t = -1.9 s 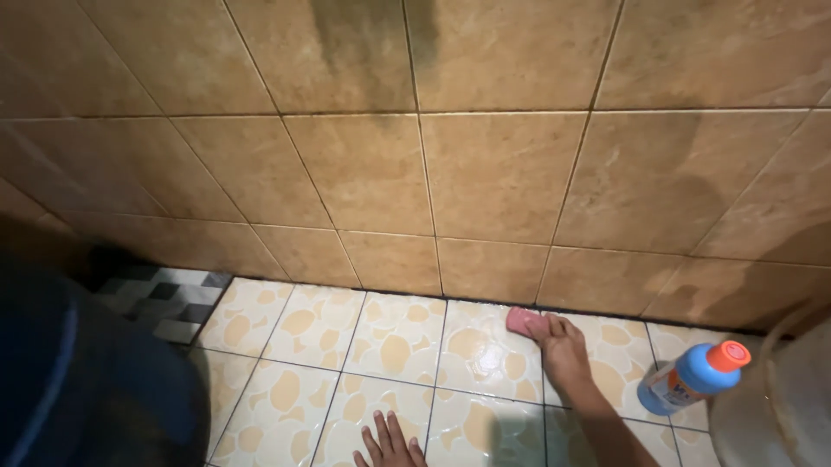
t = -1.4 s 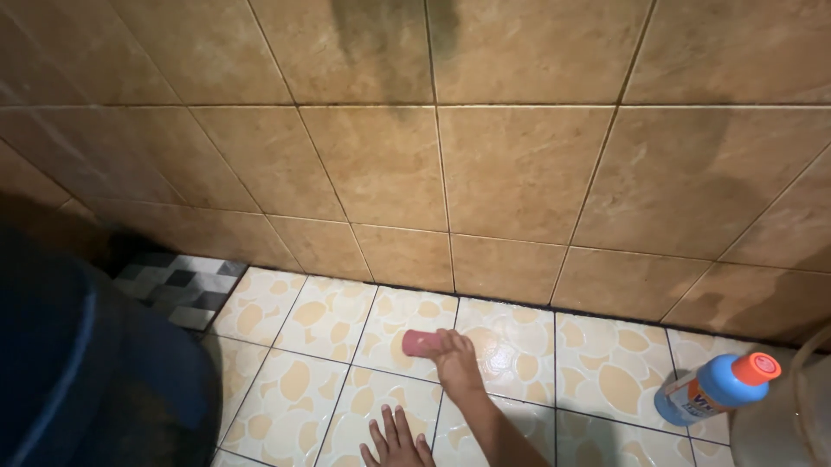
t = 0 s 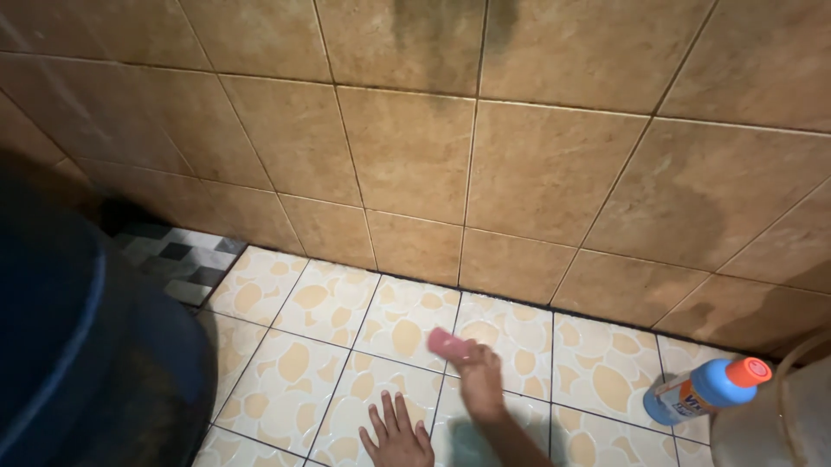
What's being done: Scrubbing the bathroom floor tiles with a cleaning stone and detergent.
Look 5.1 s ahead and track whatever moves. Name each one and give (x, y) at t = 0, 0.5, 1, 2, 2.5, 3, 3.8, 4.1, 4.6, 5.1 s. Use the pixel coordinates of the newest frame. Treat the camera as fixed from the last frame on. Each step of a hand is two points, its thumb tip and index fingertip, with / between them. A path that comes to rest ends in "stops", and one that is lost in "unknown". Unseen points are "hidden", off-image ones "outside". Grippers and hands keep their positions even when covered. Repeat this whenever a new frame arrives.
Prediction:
pink cleaning stone: (449, 346) (536, 328) (403, 302) (501, 321) (439, 391) (473, 324) (558, 331) (572, 349) (395, 389) (556, 376)
left hand: (420, 422)/(395, 393) (423, 425)/(396, 393) (424, 423)/(397, 388) (421, 462)/(374, 399) (424, 464)/(376, 400) outside/(375, 402) outside/(375, 402) outside/(378, 403) (416, 452)/(378, 398) (420, 464)/(376, 400)
right hand: (457, 354)/(455, 347) (537, 344)/(536, 330) (412, 313)/(401, 300) (498, 328)/(505, 328) (442, 408)/(442, 386) (466, 335)/(473, 343) (559, 351)/(552, 333) (567, 357)/(579, 357) (400, 410)/(402, 385) (555, 398)/(567, 383)

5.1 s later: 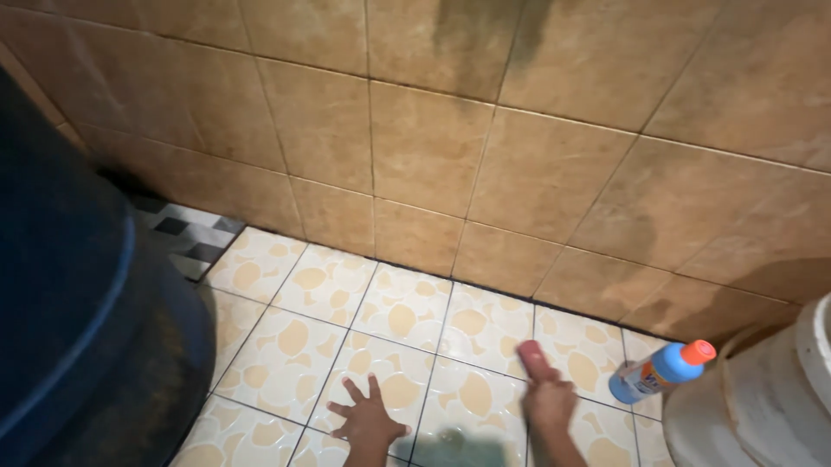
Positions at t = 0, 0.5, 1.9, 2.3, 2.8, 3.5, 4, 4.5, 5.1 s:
pink cleaning stone: (534, 359) (582, 376) (428, 354) (450, 373) (620, 422) (398, 408) (606, 429) (491, 388) (396, 367)
left hand: (410, 433)/(370, 375) (412, 435)/(371, 375) (411, 437)/(370, 375) (411, 436)/(372, 380) (417, 466)/(365, 411) outside/(363, 422) outside/(362, 423) outside/(377, 409) (415, 461)/(383, 402)
right hand: (533, 379)/(543, 366) (577, 389)/(590, 370) (433, 364)/(435, 353) (450, 392)/(456, 377) (598, 436)/(618, 434) (399, 430)/(401, 409) (580, 443)/(598, 428) (481, 407)/(493, 394) (394, 382)/(397, 364)

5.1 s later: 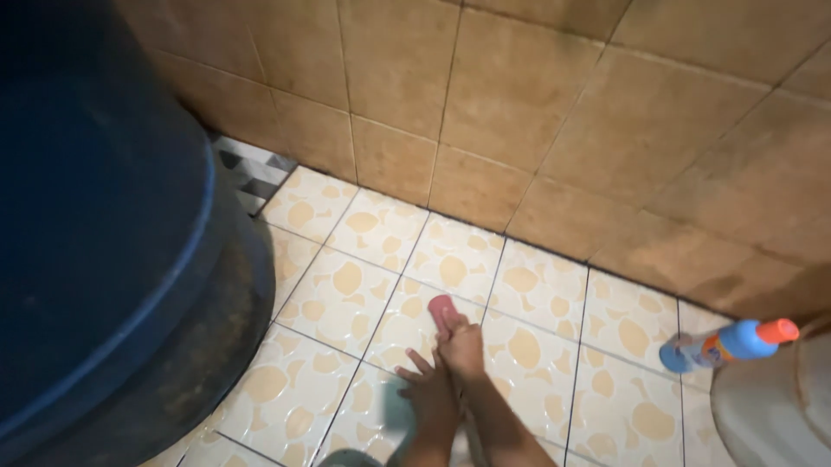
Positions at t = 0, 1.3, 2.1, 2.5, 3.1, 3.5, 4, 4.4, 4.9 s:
pink cleaning stone: (444, 314) (478, 315) (600, 361) (465, 322) (658, 389) (659, 393) (496, 332) (543, 346) (656, 408)
left hand: (457, 402)/(429, 345) (470, 392)/(435, 327) (474, 400)/(433, 330) (461, 388)/(431, 333) (469, 403)/(431, 333) stops
right hand: (442, 328)/(445, 311) (474, 334)/(482, 311) (588, 370)/(601, 375) (464, 337)/(470, 319) (637, 400)/(658, 387) (637, 402)/(658, 391) (493, 351)/(501, 333) (537, 363)/(550, 346) (637, 417)/(667, 427)

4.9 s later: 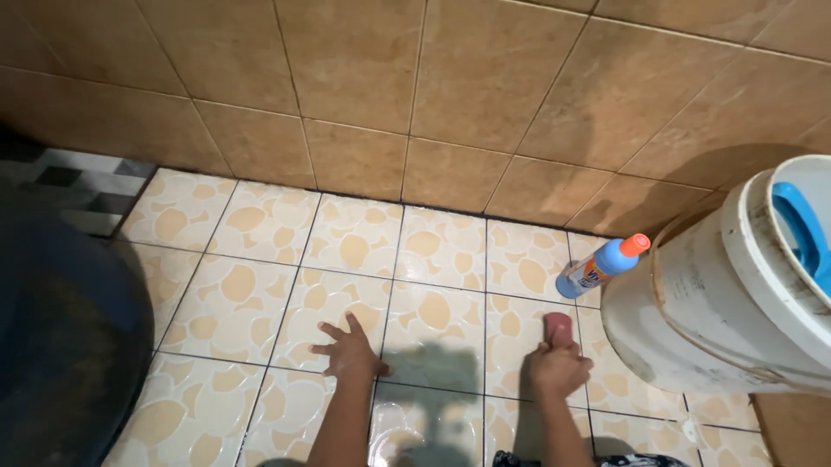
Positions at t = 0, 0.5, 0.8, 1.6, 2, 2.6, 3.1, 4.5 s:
pink cleaning stone: (558, 330) (448, 332) (403, 341) (418, 348) (414, 309) (502, 283) (480, 307) (439, 264)
left hand: (393, 372)/(345, 311) (392, 373)/(346, 312) (390, 370)/(346, 311) (393, 369)/(345, 309) (392, 369)/(346, 309) (397, 368)/(347, 309) (396, 365)/(350, 306) (416, 353)/(379, 291)
right hand: (544, 342)/(569, 344) (445, 353)/(446, 340) (401, 368)/(400, 346) (415, 370)/(424, 342) (412, 330)/(420, 304) (493, 298)/(509, 283) (474, 326)/(482, 304) (439, 283)/(452, 269)

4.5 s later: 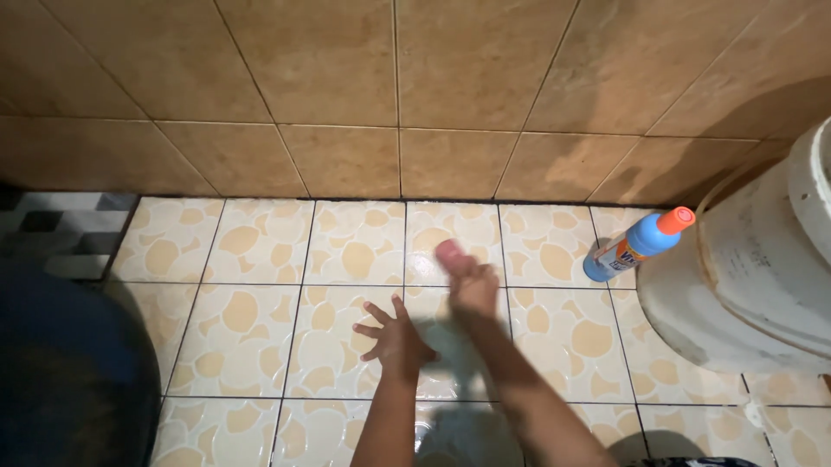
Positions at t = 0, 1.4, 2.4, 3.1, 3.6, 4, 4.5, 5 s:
pink cleaning stone: (453, 258) (482, 270) (442, 234) (539, 232) (429, 237) (430, 251) (525, 283) (509, 346)
left hand: (440, 358)/(392, 296) (441, 363)/(393, 298) (439, 364)/(393, 297) (442, 366)/(393, 298) (441, 363)/(394, 296) (441, 363)/(395, 295) (433, 366)/(401, 318) (437, 389)/(423, 343)
right hand: (455, 279)/(467, 263) (482, 285)/(489, 271) (450, 248)/(441, 238) (526, 251)/(535, 251) (430, 249)/(429, 246) (432, 274)/(434, 265) (519, 305)/(531, 296) (500, 371)/(511, 340)

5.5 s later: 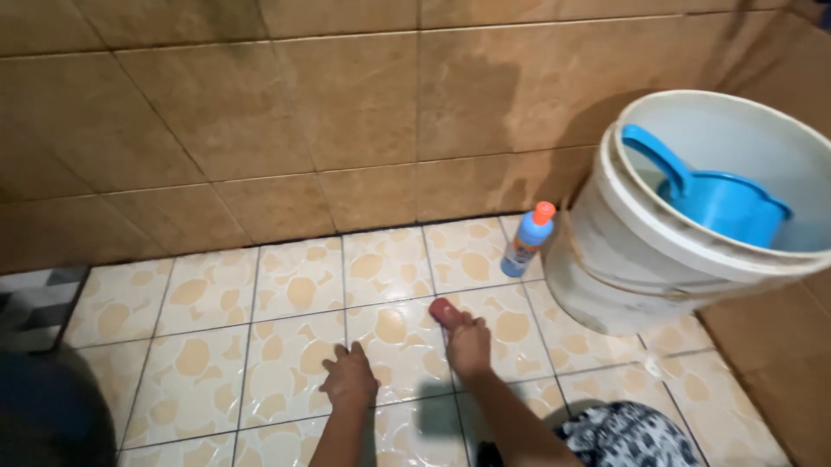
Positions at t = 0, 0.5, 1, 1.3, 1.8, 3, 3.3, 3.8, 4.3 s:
pink cleaning stone: (447, 314) (453, 263) (329, 301) (376, 273) (474, 241) (385, 246) (344, 260) (411, 239) (473, 235)
left hand: (377, 382)/(354, 352) (383, 385)/(330, 342) (384, 385)/(332, 341) stops
right hand: (452, 332)/(454, 321) (450, 278)/(452, 259) (344, 319)/(334, 304) (383, 285)/(378, 283) (469, 248)/(479, 252) (378, 252)/(385, 249) (352, 272)/(347, 263) (413, 257)/(415, 251) (468, 237)/(485, 238)

